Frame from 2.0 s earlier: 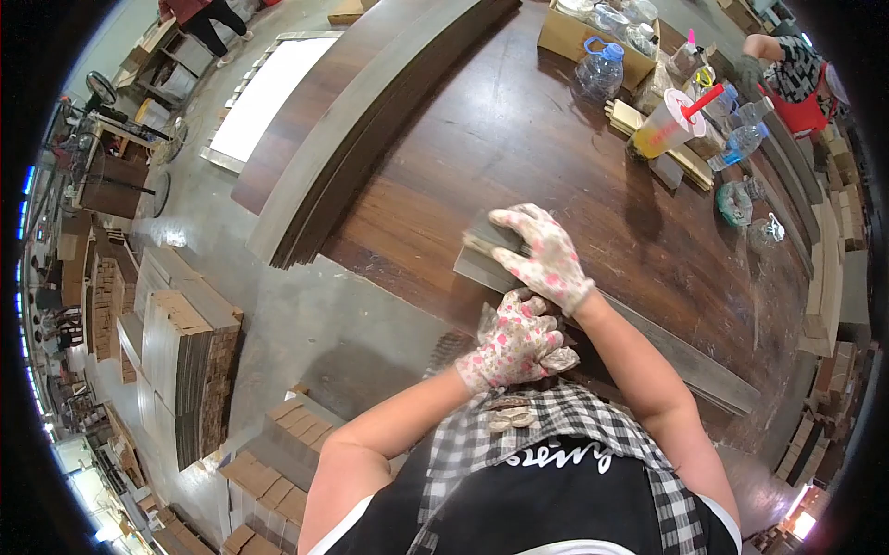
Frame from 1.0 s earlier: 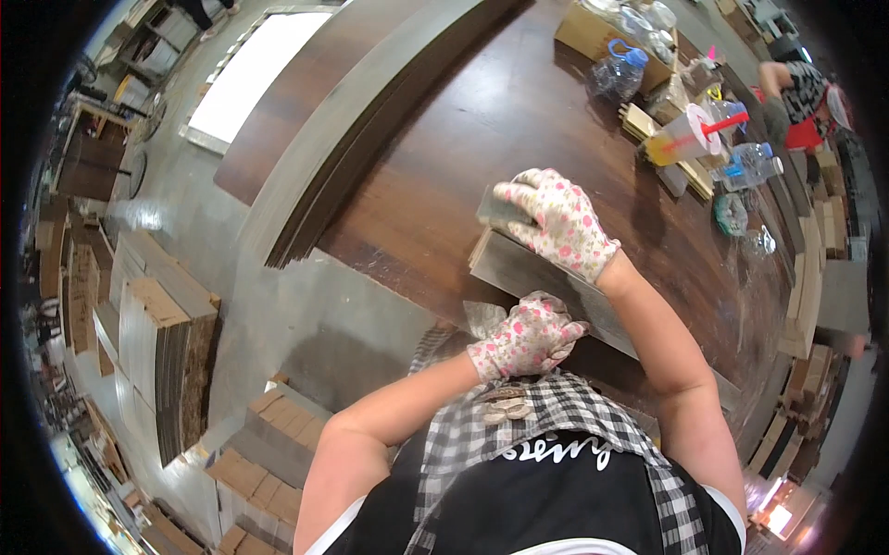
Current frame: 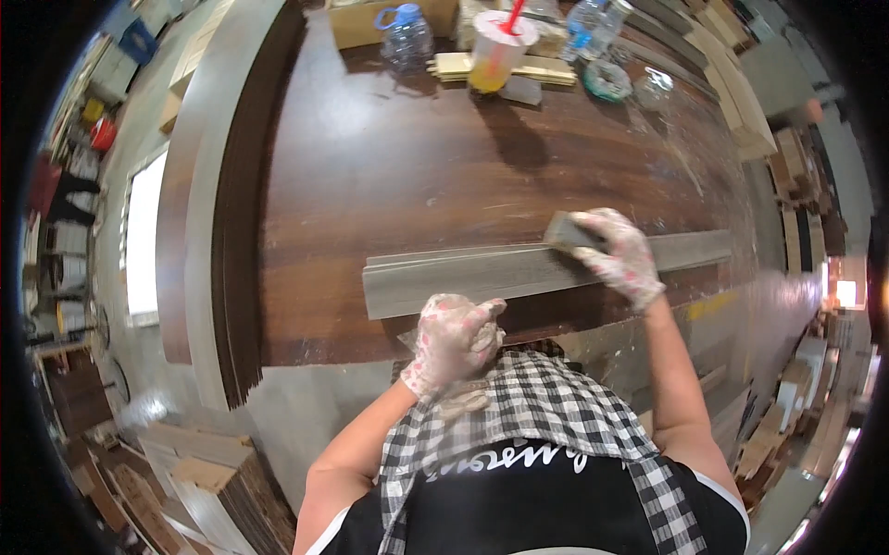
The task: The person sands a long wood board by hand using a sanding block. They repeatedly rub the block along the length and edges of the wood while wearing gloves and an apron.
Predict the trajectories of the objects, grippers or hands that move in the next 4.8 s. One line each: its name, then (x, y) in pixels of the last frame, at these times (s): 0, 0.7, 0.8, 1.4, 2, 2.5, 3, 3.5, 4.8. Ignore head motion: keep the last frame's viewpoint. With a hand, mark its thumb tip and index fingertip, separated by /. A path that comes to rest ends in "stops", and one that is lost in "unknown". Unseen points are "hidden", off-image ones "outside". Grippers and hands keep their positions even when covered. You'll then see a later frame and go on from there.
gray sanding block: (571, 234) (637, 230) (676, 229) (651, 239) (716, 229) (641, 231) (593, 238) (396, 257) (725, 245)
stained cloth rag: (481, 340) (556, 302) (493, 321) (512, 303) (505, 305) (548, 305) (468, 330) (468, 326) (558, 299)
left hand: (493, 329)/(501, 305) (561, 303)/(552, 253) (576, 300)/(569, 245) (557, 297)/(565, 234) (538, 299)/(553, 240) (542, 303)/(565, 258) (536, 325)/(546, 299) (548, 324)/(552, 308) (562, 281)/(567, 245)
right hand: (577, 252)/(575, 219) (636, 246)/(641, 224) (668, 226)/(676, 222) (658, 244)/(658, 235) (714, 228)/(713, 225) (640, 233)/(643, 222) (602, 252)/(596, 227) (410, 266)/(390, 243) (727, 256)/(730, 243)

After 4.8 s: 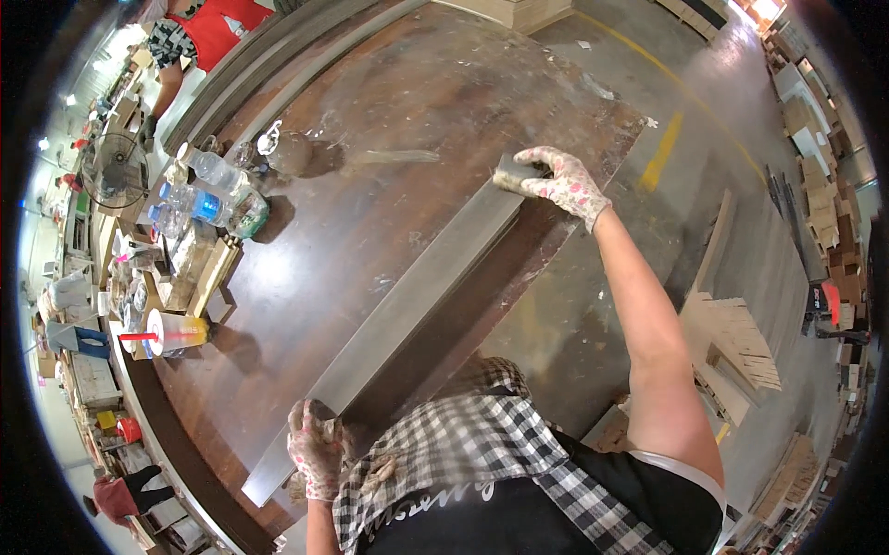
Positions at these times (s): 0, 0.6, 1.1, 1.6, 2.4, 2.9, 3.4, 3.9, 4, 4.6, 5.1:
gray sanding block: (517, 175) (362, 266) (398, 231) (418, 213) (530, 159) (527, 148) (531, 134) (425, 310) (486, 241) (489, 242) (388, 359)
stained cloth rag: (331, 447) (355, 384) (238, 498) (356, 360) (476, 205) (416, 272) (240, 490) (327, 422) (325, 422) (320, 421) (284, 475)
left hand: (333, 424)/(309, 403) (362, 384)/(342, 357) (225, 490)/(219, 485) (369, 360)/(354, 329) (474, 214)/(467, 189) (415, 290)/(406, 251) (225, 479)/(219, 475) (341, 435)/(308, 394) (341, 434)/(308, 395) (333, 431)/(304, 395) (291, 470)/(279, 460)
right hand: (530, 186)/(526, 160) (373, 267)/(376, 231) (400, 240)/(407, 199) (427, 216)/(456, 179) (533, 170)/(557, 159) (532, 155)/(557, 146) (522, 137)/(550, 128) (438, 331)/(432, 303) (492, 263)/(497, 234) (477, 271)/(493, 234) (387, 381)/(387, 347)

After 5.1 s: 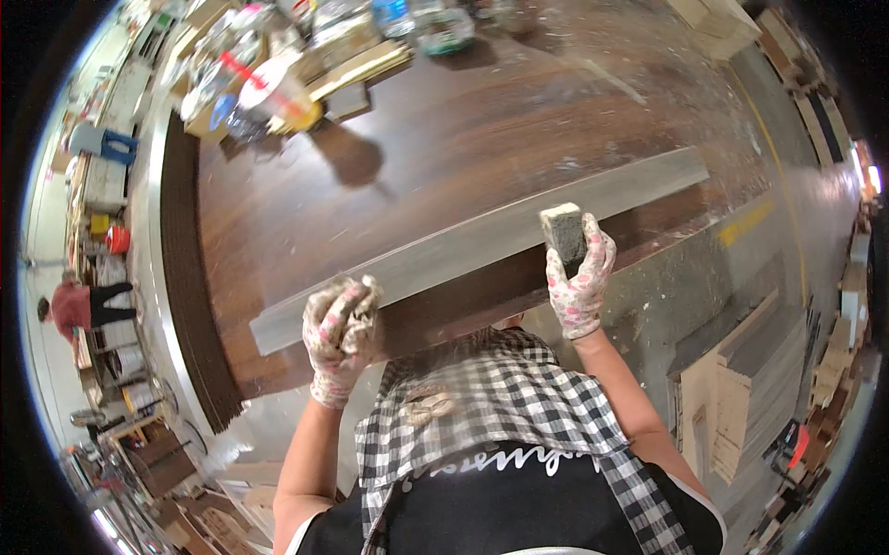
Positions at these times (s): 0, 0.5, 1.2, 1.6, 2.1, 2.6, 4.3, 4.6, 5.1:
gray sanding block: (564, 233) (273, 349) (265, 347) (404, 307) (542, 244) (703, 190) (439, 204) (670, 148) (707, 145)
stained cloth rag: (356, 316) (340, 397) (337, 393) (319, 394) (324, 370) (421, 284) (453, 267) (646, 193) (692, 180)
left hand: (369, 314)/(361, 294) (347, 399)/(336, 384) (343, 394)/(341, 387) (330, 392)/(325, 386) (329, 364)/(325, 355) (432, 281)/(425, 264) (395, 241)/(389, 225) (398, 248)/(394, 241) (426, 290)/(400, 235)
right hand: (541, 257)/(577, 219) (298, 361)/(265, 339) (290, 353)/(259, 343) (409, 320)/(384, 294) (521, 259)/(530, 227) (694, 194)/(710, 176) (457, 220)/(465, 173) (657, 155)/(647, 144) (706, 145)/(731, 137)

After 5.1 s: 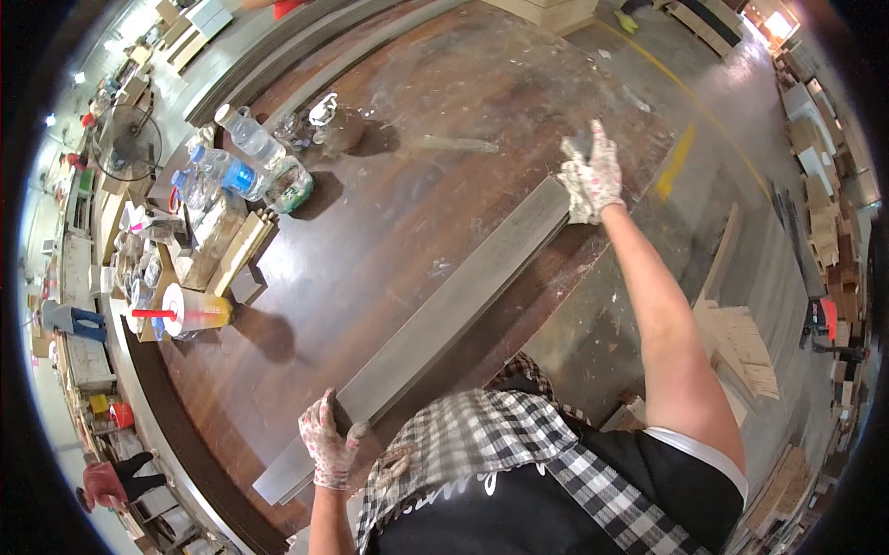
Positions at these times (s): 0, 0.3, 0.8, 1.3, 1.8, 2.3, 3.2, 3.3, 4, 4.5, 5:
gray sanding block: (578, 147) (598, 153) (421, 273) (429, 281) (469, 287) (432, 278) (341, 401) (313, 430) (265, 478) (306, 428) (376, 348)
stained cloth rag: (578, 193) (588, 204) (438, 343) (444, 346) (471, 357) (449, 336) (408, 447) (415, 442) (414, 442) (414, 441) (402, 436)
long gray wood board: (414, 340) (416, 332) (400, 321) (380, 305) (399, 346) (408, 337) (420, 334) stops
left hand: (370, 425)/(330, 392) (336, 418)/(309, 384) (355, 387)/(338, 366) (347, 370)/(328, 332) (369, 419)/(347, 376) (397, 402)/(357, 361) (409, 451)/(392, 434) (409, 448)/(401, 433) (421, 441)/(410, 415) (413, 449)/(400, 431) (406, 444)/(379, 428)
right hand: (576, 148)/(600, 122) (599, 160)/(627, 138) (427, 289)/(439, 232) (432, 298)/(442, 249) (465, 309)/(493, 257) (435, 296)/(442, 245) (359, 402)/(333, 389) (327, 432)/(303, 419) (276, 476)/(259, 468) (318, 433)/(288, 419) (393, 357)/(366, 333)

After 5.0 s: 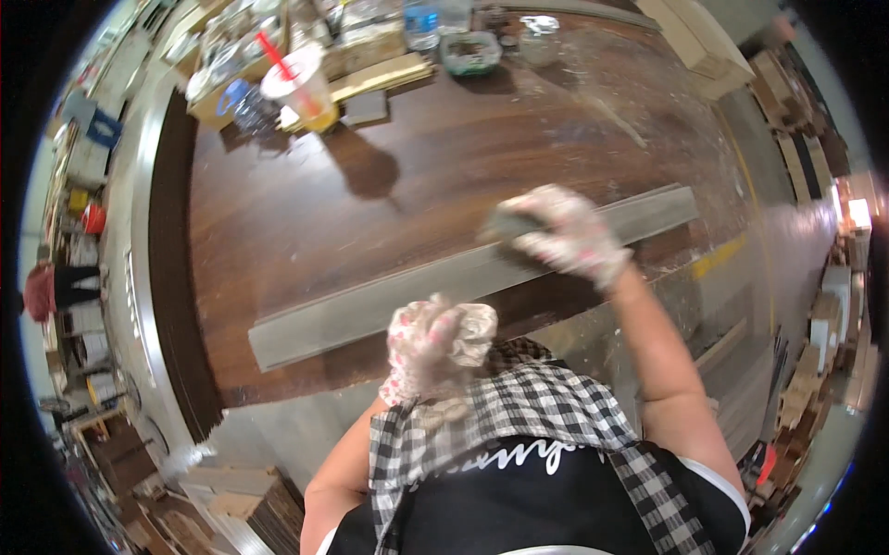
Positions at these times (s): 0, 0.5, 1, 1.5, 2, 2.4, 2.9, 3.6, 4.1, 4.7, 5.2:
gray sanding block: (510, 228) (535, 226) (619, 204) (693, 217) (653, 226) (592, 258) (517, 278) (380, 320) (258, 361) (344, 329) (700, 222)
stained cloth rag: (471, 333) (458, 297) (442, 300) (437, 300) (430, 298) (429, 295) (452, 294) (327, 415) (332, 419) (345, 396) (451, 350)
left hand: (464, 345)/(457, 312) (450, 314)/(445, 252) (445, 304)/(435, 262) (444, 296)/(431, 266) (434, 296)/(426, 259) (429, 303)/(425, 254) (451, 299)/(444, 257) (337, 410)/(330, 405) (346, 422)/(333, 407) (362, 392)/(351, 382) (465, 340)/(462, 330)
right hand: (521, 245)/(510, 209) (546, 242)/(539, 214) (618, 215)/(616, 196) (695, 231)/(697, 209) (640, 243)/(669, 213) (582, 280)/(606, 240) (521, 306)/(534, 262) (387, 343)/(382, 303) (275, 376)/(246, 364) (356, 348)/(330, 329) (697, 221)/(712, 208)

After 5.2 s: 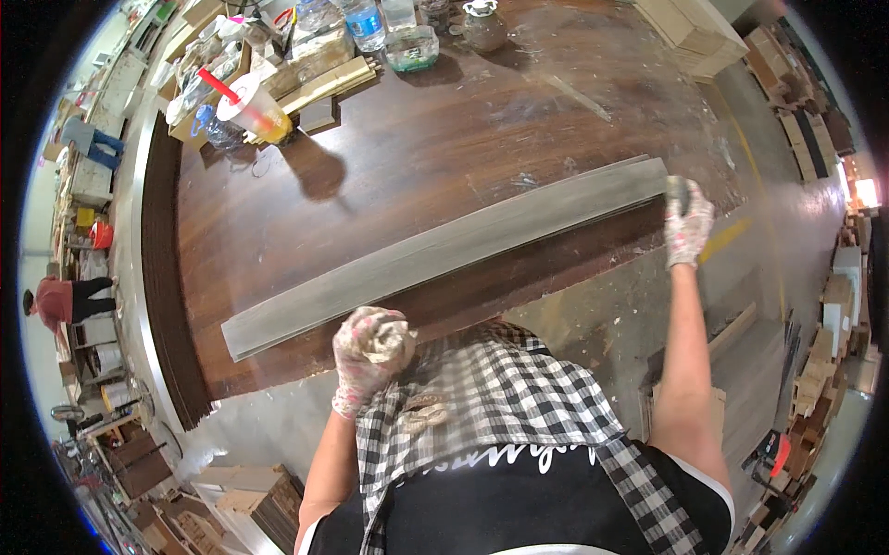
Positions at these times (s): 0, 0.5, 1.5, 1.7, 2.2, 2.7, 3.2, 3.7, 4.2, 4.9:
gray sanding block: (678, 196) (508, 172) (440, 200) (422, 218) (485, 172) (673, 122) (694, 120) (659, 97) (415, 117) (377, 157)
stained cloth rag: (389, 340) (367, 279) (427, 266) (495, 249) (539, 227) (667, 171) (674, 155) (608, 170) (407, 218) (380, 233)
long gray wood board: (444, 248) (444, 248) (444, 248) (444, 248) (444, 248) (455, 244) (469, 237) (305, 184) (138, 235) (151, 208)
left hand: (404, 330)/(398, 320) (372, 284)/(351, 258) (377, 258)/(337, 224) (361, 270)/(354, 257) (360, 279)/(353, 254) (366, 283)/(344, 250) (414, 286)/(401, 233) (257, 329)/(199, 301) (139, 285)/(123, 301) (159, 263)/(143, 277)
right hand: (674, 195)/(690, 180) (506, 183)/(524, 150) (438, 229)/(468, 178) (424, 242)/(420, 200) (495, 201)/(501, 157) (691, 111)/(699, 107) (693, 121)/(719, 118) (678, 116)/(695, 93) (430, 130)/(456, 77) (377, 172)/(399, 122)

